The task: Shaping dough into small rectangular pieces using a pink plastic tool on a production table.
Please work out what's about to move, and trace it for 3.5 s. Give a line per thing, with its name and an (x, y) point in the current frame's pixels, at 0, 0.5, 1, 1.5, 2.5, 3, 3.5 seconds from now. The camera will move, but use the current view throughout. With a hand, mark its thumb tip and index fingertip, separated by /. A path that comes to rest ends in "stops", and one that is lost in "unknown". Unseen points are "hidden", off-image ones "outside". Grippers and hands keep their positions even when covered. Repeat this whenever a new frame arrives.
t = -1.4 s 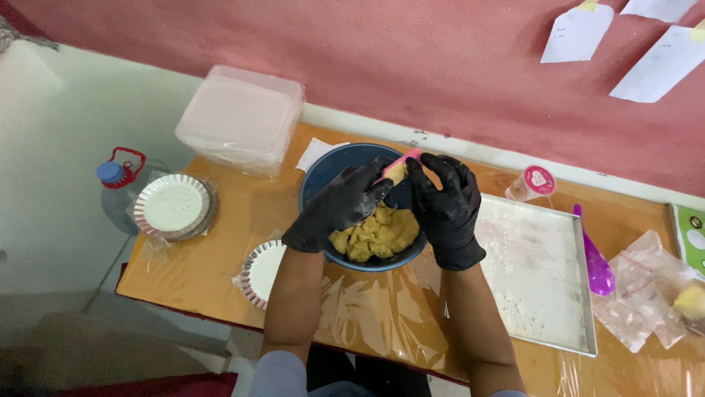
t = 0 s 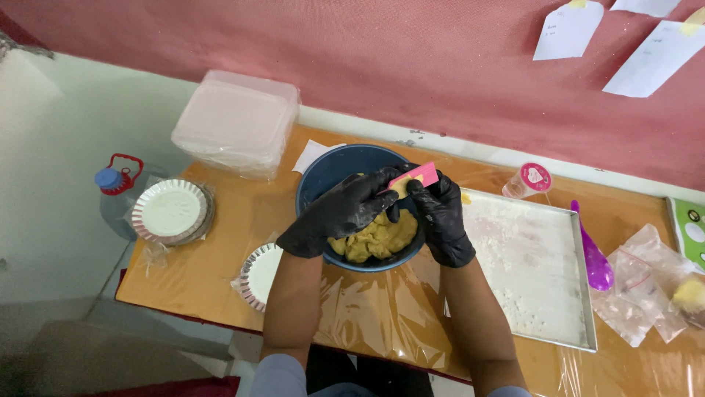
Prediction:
right hand: (401, 178)/(405, 175) (409, 173)/(412, 173) (405, 168)/(411, 168) (394, 171)/(394, 163) (419, 161)/(405, 166) (416, 161)/(409, 167) (405, 179)/(411, 162)

